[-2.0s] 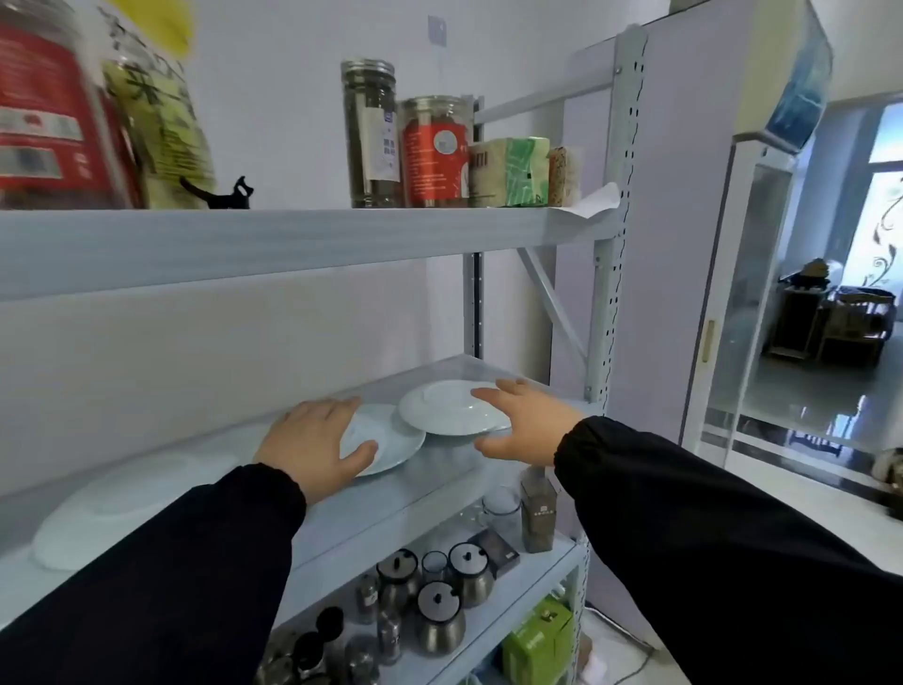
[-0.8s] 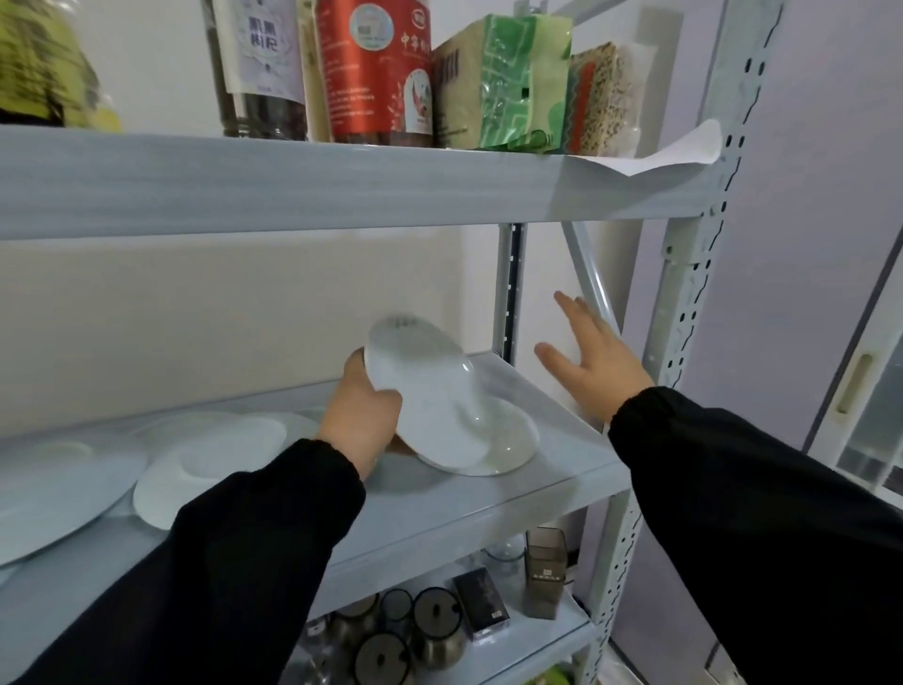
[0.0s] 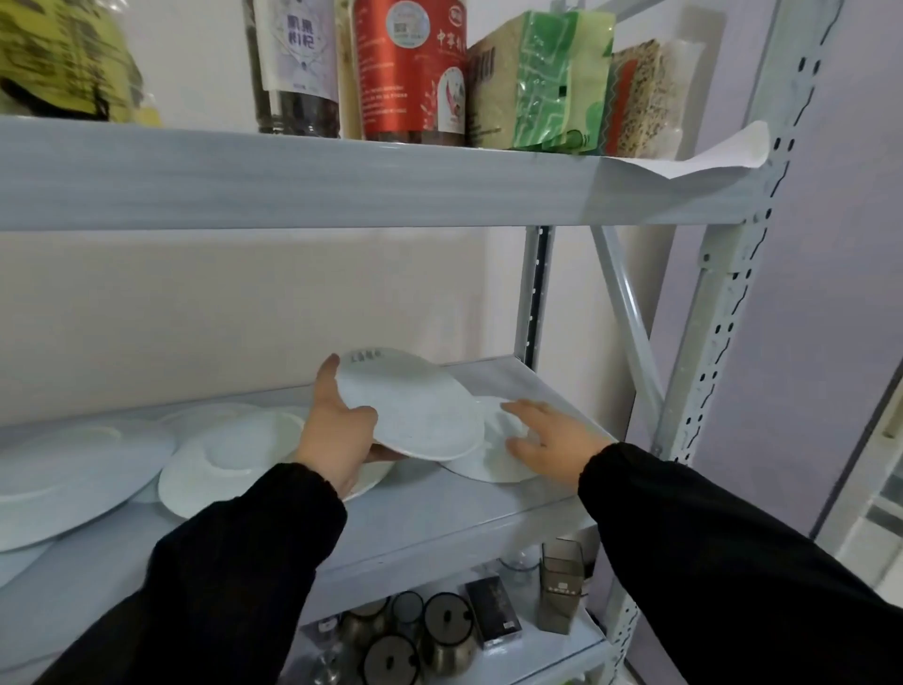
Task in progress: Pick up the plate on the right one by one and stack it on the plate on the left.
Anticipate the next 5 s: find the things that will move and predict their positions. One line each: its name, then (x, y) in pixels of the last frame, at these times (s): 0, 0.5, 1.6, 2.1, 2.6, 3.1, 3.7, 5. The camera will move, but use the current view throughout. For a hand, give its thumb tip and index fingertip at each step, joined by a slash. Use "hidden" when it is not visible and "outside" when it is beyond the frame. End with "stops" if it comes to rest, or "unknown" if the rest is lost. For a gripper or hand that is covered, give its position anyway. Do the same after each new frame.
white plate with lettering: (409, 404) (431, 417) (462, 432) stops
white plate with lettering: (494, 439) (512, 436) (567, 457) (591, 405) (546, 358) (513, 395) (497, 412) (508, 413)
left hand: (372, 421)/(339, 352) (393, 430)/(382, 403) (490, 458)/(471, 432) (503, 472)/(490, 441) (479, 458)/(471, 404) (429, 464)/(414, 418) (426, 459)/(410, 417) (267, 526)/(258, 460)
right hand: (510, 438)/(504, 402) (515, 484)/(519, 439) (602, 505)/(592, 457) (683, 442)/(635, 392) (603, 368)/(588, 352) (554, 405)/(545, 394) (544, 405)/(564, 372) (334, 501)/(345, 422)

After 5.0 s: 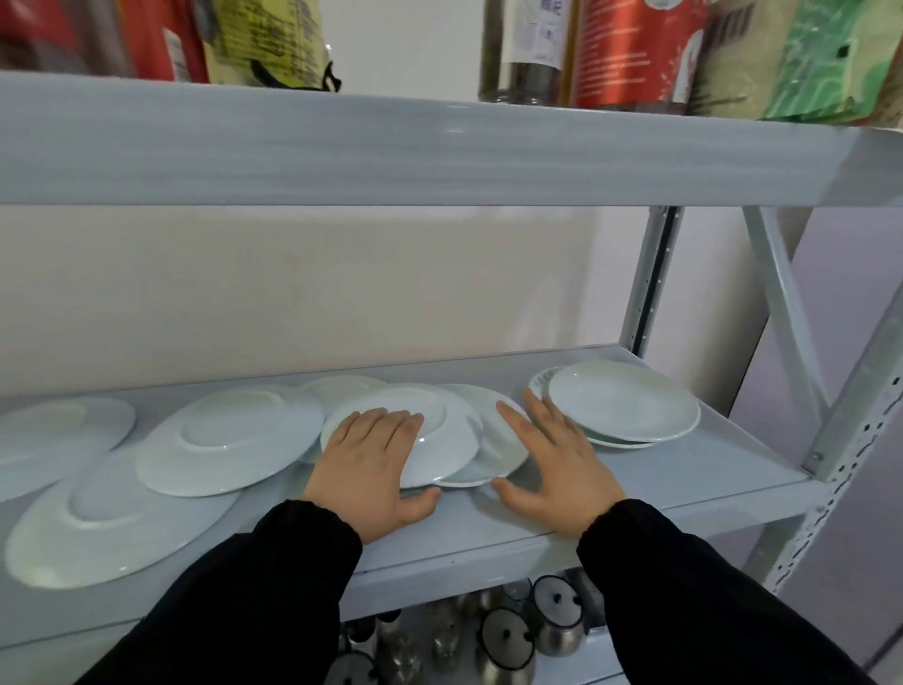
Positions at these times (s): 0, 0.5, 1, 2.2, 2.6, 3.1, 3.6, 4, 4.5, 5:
white plate: (402, 434) (407, 434) (426, 398) (597, 389) (604, 390) (586, 390) stops
white plate: (483, 435) (483, 435) (483, 435) (483, 435) (483, 435) (483, 435) (483, 435) (456, 437) (459, 453) (517, 461)
left hand: (430, 494)/(410, 431) (383, 508)/(402, 442) (364, 440)/(400, 388) (558, 384)/(532, 347) (570, 385)/(542, 349) (498, 414)/(473, 374) (382, 454)/(381, 415) (390, 459)/(389, 418) (389, 457)/(393, 420) (400, 445)/(407, 412)
right hand: (496, 477)/(501, 401) (500, 490)/(503, 412) (516, 475)/(526, 409) (680, 487)/(668, 419) (676, 490)/(663, 420) (545, 500)/(538, 424) (450, 503)/(462, 421) (455, 493)/(456, 458) (470, 513)/(461, 484) (573, 515)/(556, 500)

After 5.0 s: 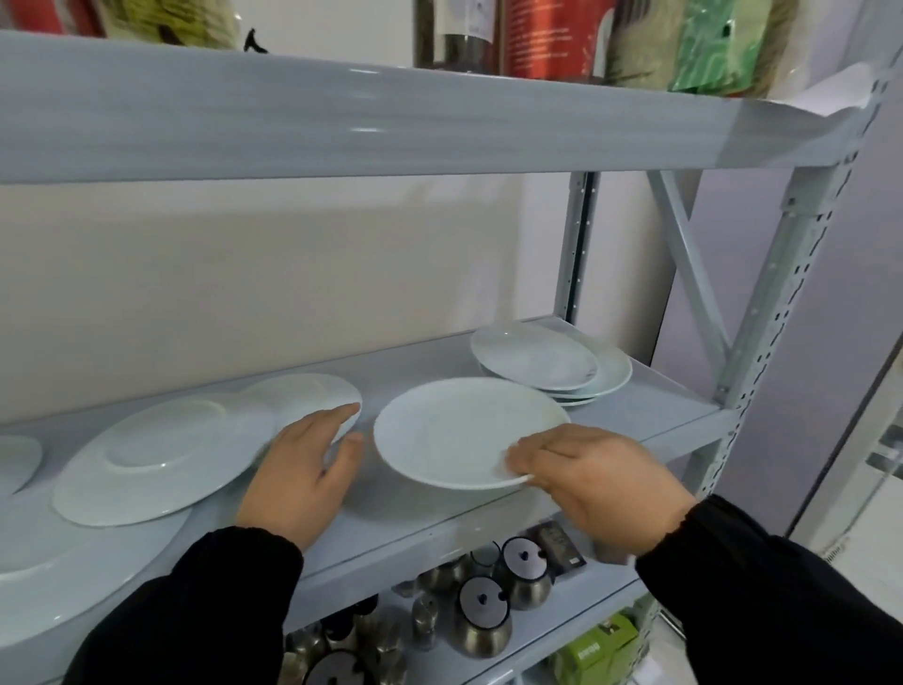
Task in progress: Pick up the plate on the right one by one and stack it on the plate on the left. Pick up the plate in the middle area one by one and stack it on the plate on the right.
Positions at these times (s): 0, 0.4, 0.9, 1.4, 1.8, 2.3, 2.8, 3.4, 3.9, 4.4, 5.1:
white plate: (471, 432) (591, 324) (571, 355) stops
white plate with lettering: (162, 458) (162, 458) (162, 458) (162, 458) (162, 458) (162, 458) (162, 458) (214, 438) (417, 388) (400, 435) (415, 436)
left hand: (354, 435)/(356, 402) (486, 405)/(474, 380) (486, 393)/(476, 373) (480, 395)/(467, 371) (438, 414)/(426, 379) (297, 468)/(287, 428) (191, 488)/(169, 441) (131, 485)/(98, 433) (187, 477)/(145, 424) (246, 469)/(218, 421) (269, 457)/(250, 408)
right hand: (529, 472)/(511, 461) (625, 364)/(615, 357) (596, 397)/(589, 386) (572, 409)/(562, 359) (475, 454)/(465, 386) (319, 492)/(313, 408) (236, 497)/(230, 404) (275, 437)/(220, 417) (465, 380)/(463, 352) (415, 443)/(417, 387) (440, 448)/(447, 395)

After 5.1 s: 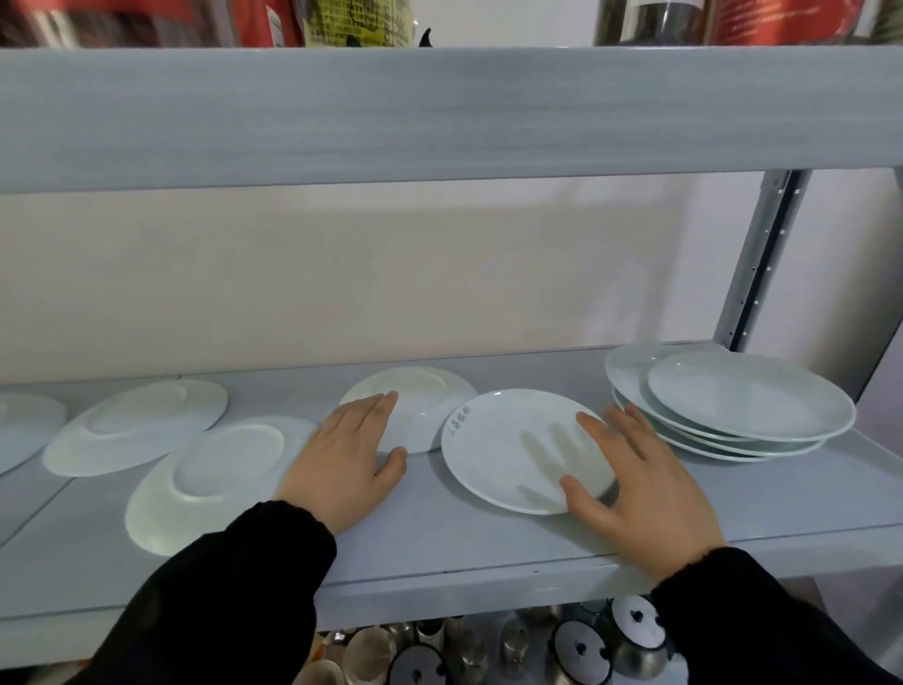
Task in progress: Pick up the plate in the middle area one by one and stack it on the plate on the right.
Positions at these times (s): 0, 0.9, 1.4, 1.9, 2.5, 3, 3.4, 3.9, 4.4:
white plate with lettering: (411, 407) (349, 463) (341, 507) (351, 520) (457, 380) (488, 420) (513, 438) (517, 436) (496, 441)
left hand: (396, 448)/(386, 397) (371, 533)/(358, 447) (346, 616)/(337, 501) (300, 600)/(333, 509) (414, 401)/(417, 364) (444, 434)/(432, 376) (452, 452)/(444, 389) (478, 436)/(453, 384) (471, 452)/(456, 410)
right hand: (568, 480)/(581, 421) (559, 497)/(565, 436) (560, 493)/(566, 435) (570, 492)/(572, 429) (610, 485)/(641, 394) (600, 489)/(624, 401) (599, 491)/(625, 401) (598, 497)/(608, 409) (598, 496)/(596, 433)

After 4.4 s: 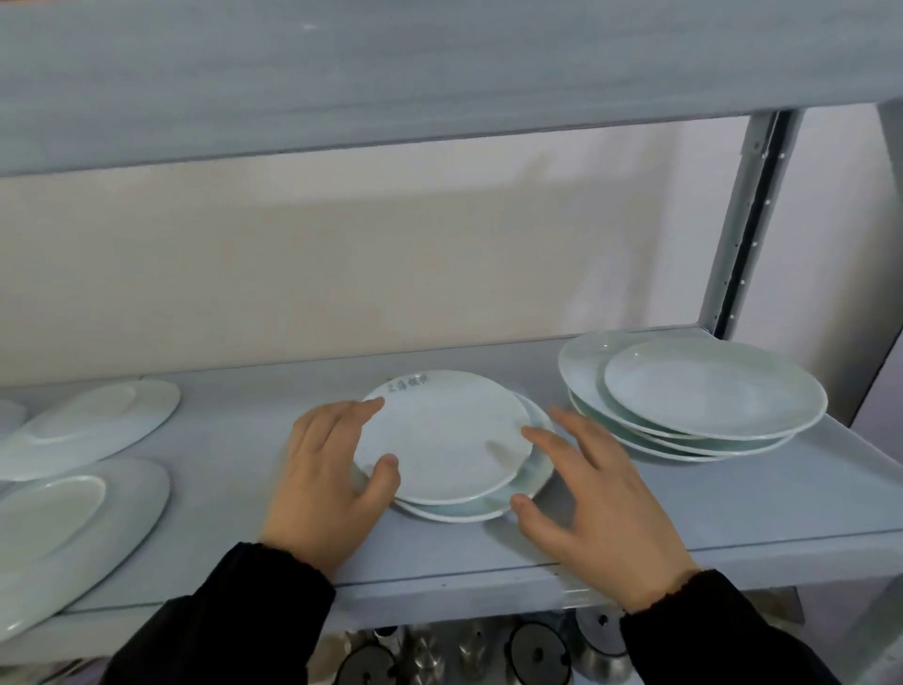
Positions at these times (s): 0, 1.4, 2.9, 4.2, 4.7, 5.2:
white plate with lettering: (59, 537) (91, 543) (498, 384) (468, 411) (493, 408) (493, 408)
left hand: (386, 454)/(379, 409) outside (317, 413)/(335, 373) (295, 417)/(315, 374) (225, 432)/(254, 390) (108, 457)/(118, 411)
right hand: (518, 500)/(525, 432) outside/(13, 535) (527, 416)/(531, 390) (480, 400)/(533, 359) (274, 449)/(296, 397) (181, 481)/(208, 436)

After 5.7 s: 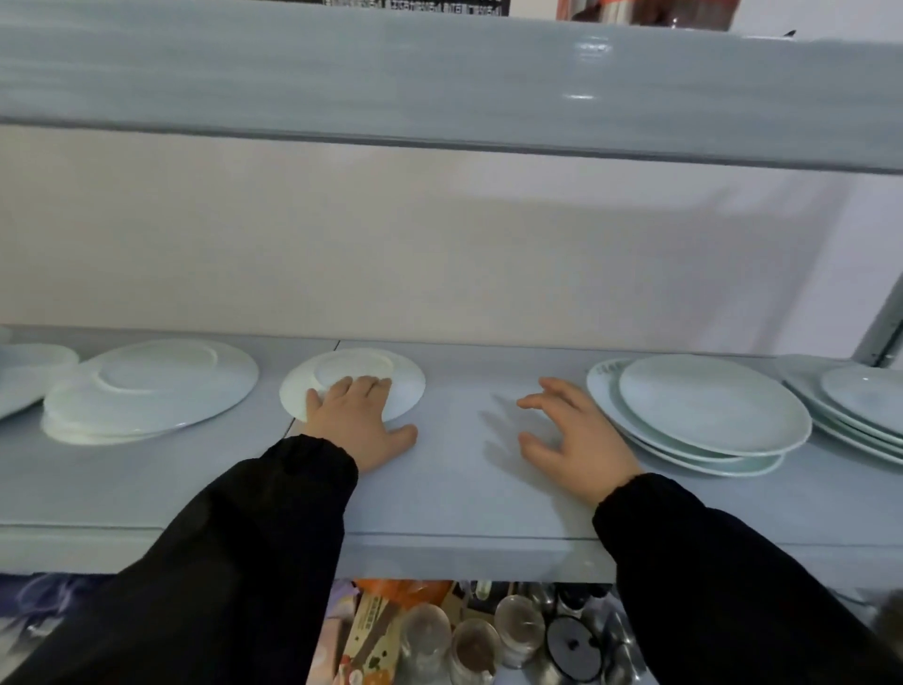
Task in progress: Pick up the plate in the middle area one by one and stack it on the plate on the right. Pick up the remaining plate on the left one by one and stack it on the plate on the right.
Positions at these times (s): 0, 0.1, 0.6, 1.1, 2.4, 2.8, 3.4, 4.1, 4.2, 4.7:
white plate with lettering: (353, 386) (374, 400) (401, 496) (448, 441) (639, 398) (633, 385) (633, 385) (633, 385) (633, 385) hidden
left hand: (410, 423)/(384, 377) (428, 444)/(404, 392) (382, 585)/(400, 523) (420, 494)/(428, 446) (631, 381)/(614, 349) (622, 390)/(602, 356) (382, 392)/(376, 366) (243, 387)/(254, 362) (227, 389)/(240, 364) (51, 385)/(82, 360)
right hand: (522, 437)/(517, 405) (524, 435)/(519, 405) (529, 429)/(526, 396) (568, 433)/(562, 394) (781, 421)/(771, 373) (704, 416)/(690, 369) (417, 425)/(412, 379) (308, 419)/(312, 371) (292, 422)/(298, 372) (150, 418)/(185, 359)

